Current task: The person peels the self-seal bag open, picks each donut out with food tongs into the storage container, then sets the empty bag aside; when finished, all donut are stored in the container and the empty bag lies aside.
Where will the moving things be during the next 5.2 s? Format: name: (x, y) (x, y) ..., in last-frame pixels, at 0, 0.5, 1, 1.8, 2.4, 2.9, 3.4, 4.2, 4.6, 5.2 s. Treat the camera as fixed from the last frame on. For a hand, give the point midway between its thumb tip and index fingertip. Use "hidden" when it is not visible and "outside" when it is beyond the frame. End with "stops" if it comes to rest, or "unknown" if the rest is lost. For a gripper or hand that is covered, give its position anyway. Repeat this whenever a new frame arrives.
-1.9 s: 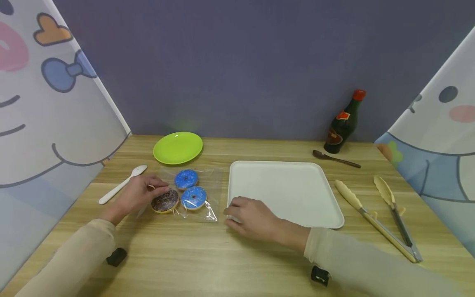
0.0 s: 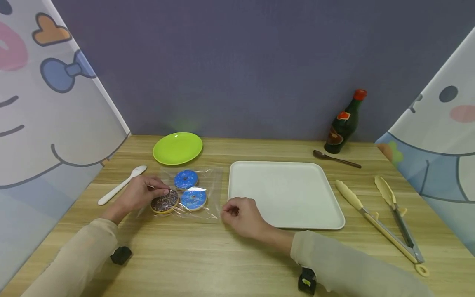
right hand: (221, 219) (214, 212) (205, 207) (223, 204) (225, 201) (214, 193) (215, 191) (225, 191) (221, 186) (217, 181)

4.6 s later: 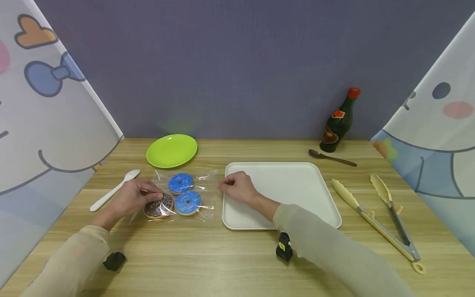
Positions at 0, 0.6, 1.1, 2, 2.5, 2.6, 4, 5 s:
right hand: (216, 189) (212, 184) (217, 183) (226, 181) (216, 177) (215, 178) (226, 179) (222, 198)

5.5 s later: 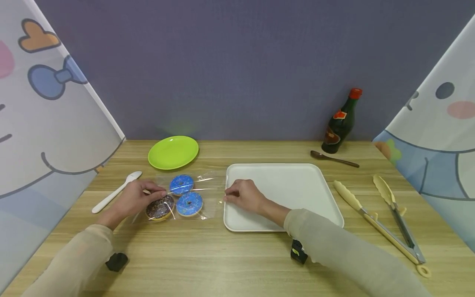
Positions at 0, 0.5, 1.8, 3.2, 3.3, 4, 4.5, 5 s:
right hand: (222, 200) (222, 199) (221, 200) (237, 201) (245, 204) (330, 219) (393, 224) (417, 238)

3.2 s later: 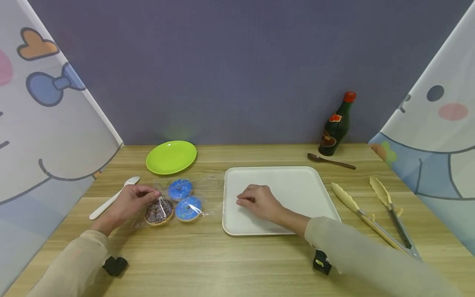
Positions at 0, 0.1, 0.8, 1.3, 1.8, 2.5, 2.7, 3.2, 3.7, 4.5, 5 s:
yellow and steel food tongs: (377, 216) (377, 216) (377, 216) (377, 216) (377, 216) (378, 212) (378, 209) (352, 197) (297, 200) (250, 198) (242, 201)
right hand: (236, 204) (244, 207) (328, 220) (390, 224) (414, 238) (397, 236) (398, 232) (371, 212) (313, 209) (264, 203) (253, 204)

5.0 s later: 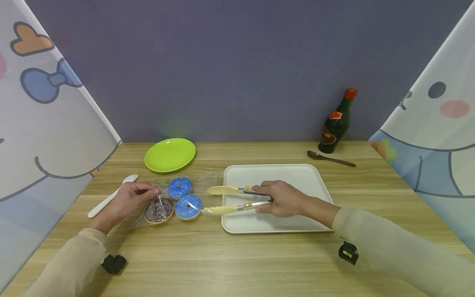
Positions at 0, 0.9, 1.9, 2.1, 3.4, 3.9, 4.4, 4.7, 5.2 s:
blue sprinkled donut: (189, 207) (187, 209) (194, 204) (198, 201) (239, 184) stops
yellow and steel food tongs: (243, 200) (231, 202) (239, 202) (243, 202) (280, 194) (279, 191) (279, 191) (280, 193) (284, 194)
right hand: (253, 202) (240, 203) (250, 206) (254, 207) (293, 202) (292, 199) (292, 200) (293, 200) (298, 203)

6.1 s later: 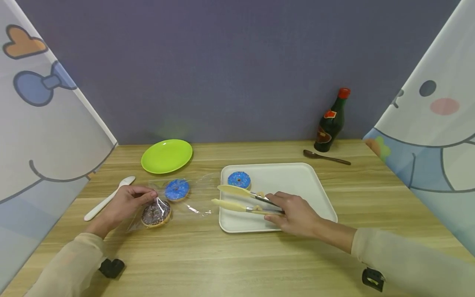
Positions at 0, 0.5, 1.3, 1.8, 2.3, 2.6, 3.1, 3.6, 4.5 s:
blue sprinkled donut: (177, 190) (177, 190) (177, 190) (177, 191) (177, 192) (181, 192) (193, 195) (212, 196) (251, 203)
yellow and steel food tongs: (252, 203) (233, 203) (214, 200) (213, 201) (214, 201) (219, 202) (235, 209) (255, 213) (297, 226)
right hand: (265, 211) (244, 211) (222, 207) (221, 211) (223, 212) (230, 212) (246, 219) (269, 224) (313, 240)

